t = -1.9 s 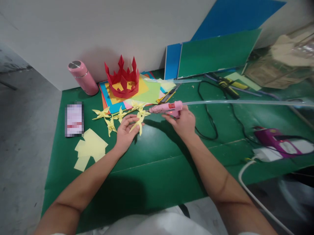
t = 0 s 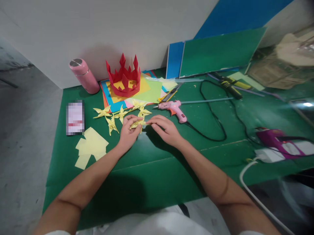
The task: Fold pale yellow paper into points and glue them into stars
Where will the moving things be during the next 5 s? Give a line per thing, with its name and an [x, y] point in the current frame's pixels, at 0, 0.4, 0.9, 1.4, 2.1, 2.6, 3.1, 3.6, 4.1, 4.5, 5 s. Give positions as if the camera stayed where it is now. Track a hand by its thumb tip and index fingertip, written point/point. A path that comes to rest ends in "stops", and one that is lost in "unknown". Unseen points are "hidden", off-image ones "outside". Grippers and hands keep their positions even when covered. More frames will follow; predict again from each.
pale yellow paper star: [140, 123] [140, 125] [141, 128] [142, 128] [144, 129] [146, 128] [144, 129] [145, 131] [143, 127] stops
left hand: [141, 124]/[143, 119] [141, 126]/[143, 122] [142, 127]/[144, 124] [141, 127]/[145, 125] [145, 130]/[146, 129] [147, 130]/[146, 130] [144, 129]/[144, 130] [145, 130]/[147, 129] [143, 128]/[143, 123] [141, 130]/[141, 126] [142, 129]/[142, 126]
right hand: [152, 124]/[146, 125] [151, 124]/[145, 127] [149, 127]/[146, 128] [150, 126]/[147, 128] [151, 127]/[149, 129] [151, 127]/[149, 130] [147, 132]/[147, 129] [151, 130]/[148, 124] [148, 128]/[149, 129] [147, 130]/[145, 133] [149, 128]/[146, 130]

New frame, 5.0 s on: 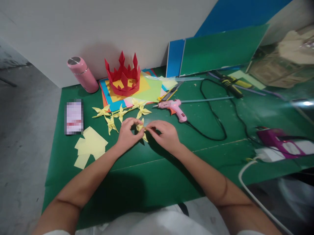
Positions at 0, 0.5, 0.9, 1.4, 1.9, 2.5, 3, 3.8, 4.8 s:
pale yellow paper star: [142, 129] [143, 131] [142, 132] [143, 135] [146, 126] [153, 118] [142, 126] [143, 130] [143, 131]
left hand: [142, 129]/[141, 125] [144, 131]/[143, 126] [144, 133]/[144, 128] [145, 135]/[146, 129] [144, 128]/[137, 115] [144, 128]/[140, 116] [138, 124]/[139, 115] [143, 132]/[144, 130] [143, 129]/[143, 130]
right hand: [148, 128]/[146, 130] [149, 128]/[145, 127] [149, 129]/[144, 128] [146, 131]/[147, 132] [151, 124]/[149, 125] [151, 122]/[149, 122] [146, 128]/[145, 130] stops

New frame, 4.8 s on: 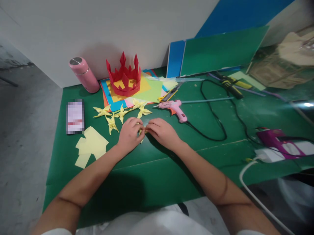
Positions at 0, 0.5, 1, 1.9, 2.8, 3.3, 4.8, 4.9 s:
pale yellow paper star: [143, 131] [143, 132] [144, 132] [145, 132] [145, 131] [145, 132] [133, 114] [133, 114]
pale yellow paper star: [122, 114] [122, 114] [122, 114] [122, 114] [122, 114] [122, 114] [143, 123] [143, 124]
left hand: [144, 129]/[144, 130] [143, 130]/[143, 131] [143, 130]/[143, 132] [143, 131]/[141, 134] [143, 132]/[144, 128] [145, 131]/[144, 127] [140, 127]/[142, 118] [140, 128]/[143, 120]
right hand: [147, 129]/[146, 130] [147, 130]/[147, 131] [148, 129]/[148, 131] [149, 129]/[147, 129] [150, 128]/[148, 129] [149, 129]/[146, 132] [145, 138]/[146, 124] [146, 134]/[146, 125]

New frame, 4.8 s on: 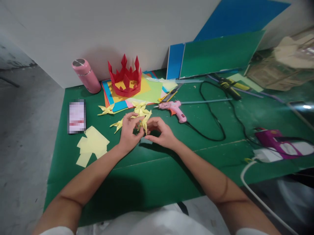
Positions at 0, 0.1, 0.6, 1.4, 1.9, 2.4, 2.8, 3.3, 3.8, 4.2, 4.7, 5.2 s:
pink hot glue gun: [174, 108] [174, 108] [174, 108] [172, 107] [173, 108] [169, 106] [166, 110] [165, 111] [167, 110] [169, 109] [175, 106] [172, 104]
right hand: [145, 138]/[146, 124] [146, 133]/[146, 125] [147, 130]/[146, 126] [171, 108]/[179, 108] [170, 112]/[178, 111] [166, 114]/[175, 108] [162, 117]/[172, 111] [162, 116]/[171, 115] [164, 116]/[173, 115] [166, 114]/[174, 114] [167, 113]/[180, 107] [174, 108]/[179, 105]

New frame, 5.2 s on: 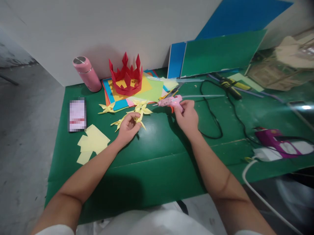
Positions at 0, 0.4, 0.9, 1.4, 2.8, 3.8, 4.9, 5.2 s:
pale yellow paper star: [140, 120] [140, 120] [142, 124] [143, 125] stops
left hand: [140, 123]/[139, 117] [140, 122]/[139, 118] [143, 126]/[145, 122] [143, 128]/[146, 124] [145, 131]/[148, 124] [142, 129]/[145, 124] [149, 132]/[149, 125] [144, 129]/[145, 125]
right hand: [175, 107]/[180, 104] [173, 109]/[176, 109] [146, 130]/[149, 126] [149, 127]/[145, 125] [147, 126]/[149, 126] [148, 126]/[148, 124] [151, 123]/[151, 124] [149, 125]/[149, 125]

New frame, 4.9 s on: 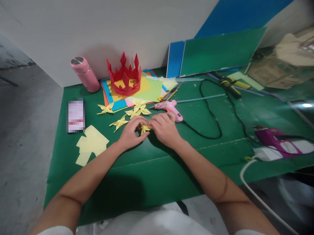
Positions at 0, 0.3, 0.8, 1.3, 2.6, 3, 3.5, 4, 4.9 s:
left hand: [148, 133]/[148, 126] [143, 129]/[144, 125] [143, 129]/[145, 125] [148, 131]/[146, 125] [144, 130]/[145, 125] [146, 132]/[146, 128] [144, 130]/[143, 125] stops

